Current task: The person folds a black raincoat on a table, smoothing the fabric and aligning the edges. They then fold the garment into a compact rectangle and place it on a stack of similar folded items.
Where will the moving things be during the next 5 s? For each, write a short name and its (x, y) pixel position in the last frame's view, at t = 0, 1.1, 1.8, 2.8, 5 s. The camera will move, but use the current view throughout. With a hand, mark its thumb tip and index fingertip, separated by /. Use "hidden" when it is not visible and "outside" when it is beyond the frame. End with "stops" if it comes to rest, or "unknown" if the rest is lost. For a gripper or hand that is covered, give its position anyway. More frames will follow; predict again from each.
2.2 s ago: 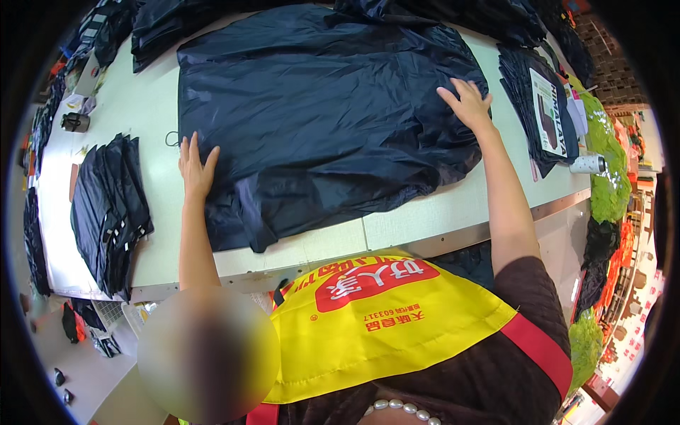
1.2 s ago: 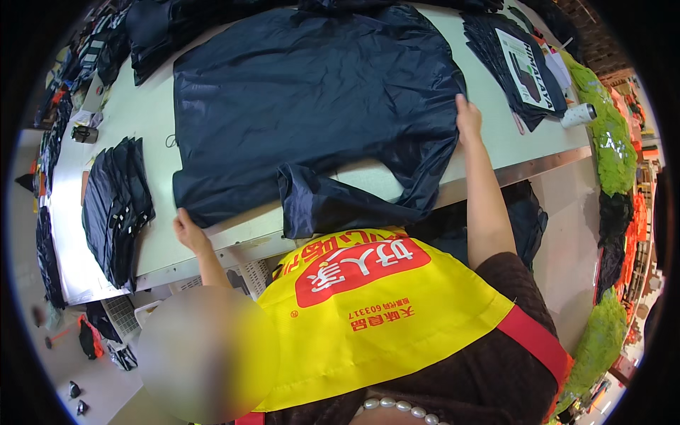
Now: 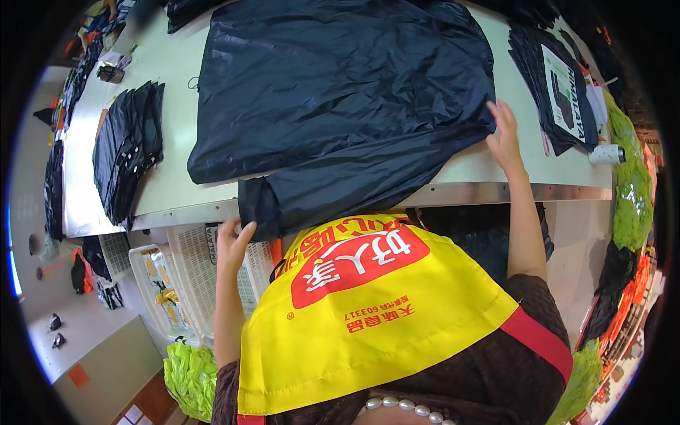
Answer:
black raincoat: (345, 98) (319, 75) (320, 83) (319, 104) (316, 81)
left hand: (252, 227)/(245, 222) (186, 106)/(186, 113) (207, 124)/(211, 133) (189, 207)/(194, 184) (294, 97)/(276, 77)
right hand: (493, 131)/(492, 102) (410, 126)/(398, 99) (430, 106)/(440, 82) (445, 171)/(436, 155) (380, 87)/(364, 56)

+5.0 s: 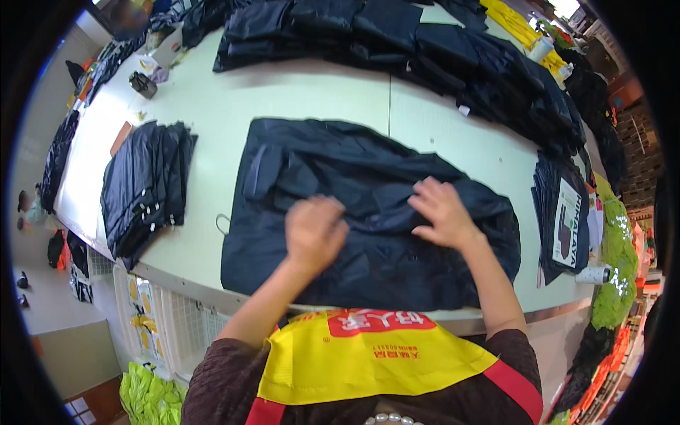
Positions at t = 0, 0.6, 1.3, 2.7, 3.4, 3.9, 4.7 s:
black raincoat: (367, 218) (383, 223) (373, 215) (350, 205) (354, 210) (359, 214) (353, 258)
left hand: (344, 231)/(334, 210) (263, 180)/(252, 176) (256, 132)/(247, 130) (248, 126)/(249, 117) (252, 142)/(245, 137) (264, 140)/(266, 131) (212, 263)/(225, 247)
right hand: (419, 232)/(414, 199) (472, 220)/(466, 198) (444, 156)/(448, 145) (435, 167)/(445, 149) (439, 169)/(451, 145) (471, 182)/(468, 167) (437, 296)/(434, 277)

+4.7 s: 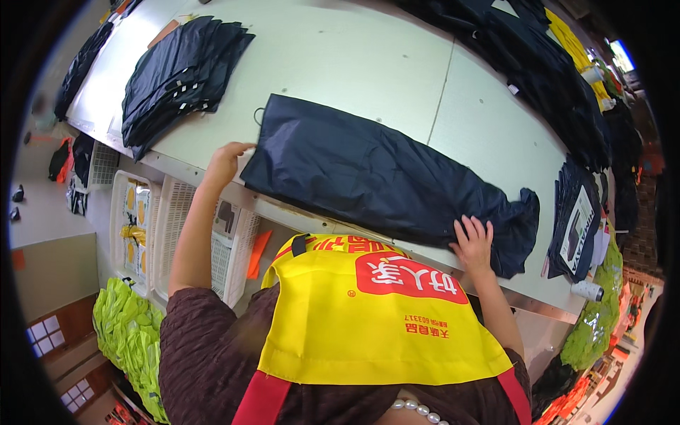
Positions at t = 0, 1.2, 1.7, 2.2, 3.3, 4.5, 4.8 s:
black raincoat: (388, 178) (452, 177) (455, 179) (455, 176) (467, 211) (464, 195) (481, 202)
folded black rain pants: (527, 52) (527, 52) (537, 58) (535, 59) (385, 150) (374, 152) (388, 150)
left hand: (234, 157)/(253, 143) (390, 150)/(376, 142) (393, 154)/(373, 151) (390, 157)/(371, 154) (394, 228)/(396, 209) (421, 187)/(433, 157) (432, 197)/(450, 172)
right hand: (455, 245)/(459, 222) (350, 208)/(345, 197) (569, 78)/(578, 63) (560, 58)/(558, 54) (449, 205)/(446, 199) (531, 237)/(522, 238) (568, 207)/(564, 192)

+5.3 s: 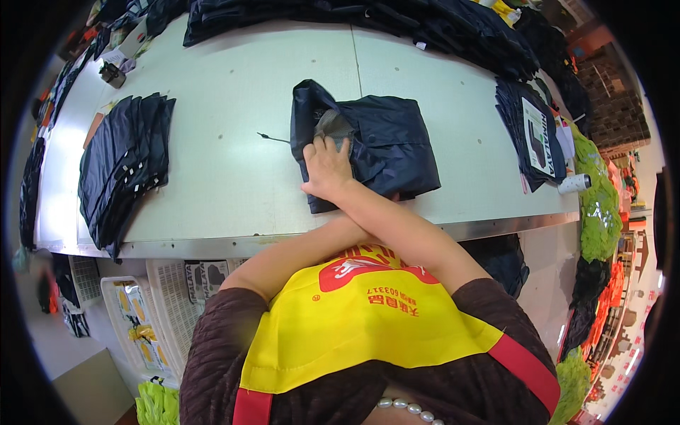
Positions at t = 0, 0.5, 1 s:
black raincoat: (372, 147) (323, 138) (326, 147)
left hand: (384, 239)/(387, 225) (320, 195)/(335, 153) (322, 204)/(344, 167)
right hand: (308, 178)/(313, 151) (400, 187)/(387, 183) (351, 137)/(366, 108)

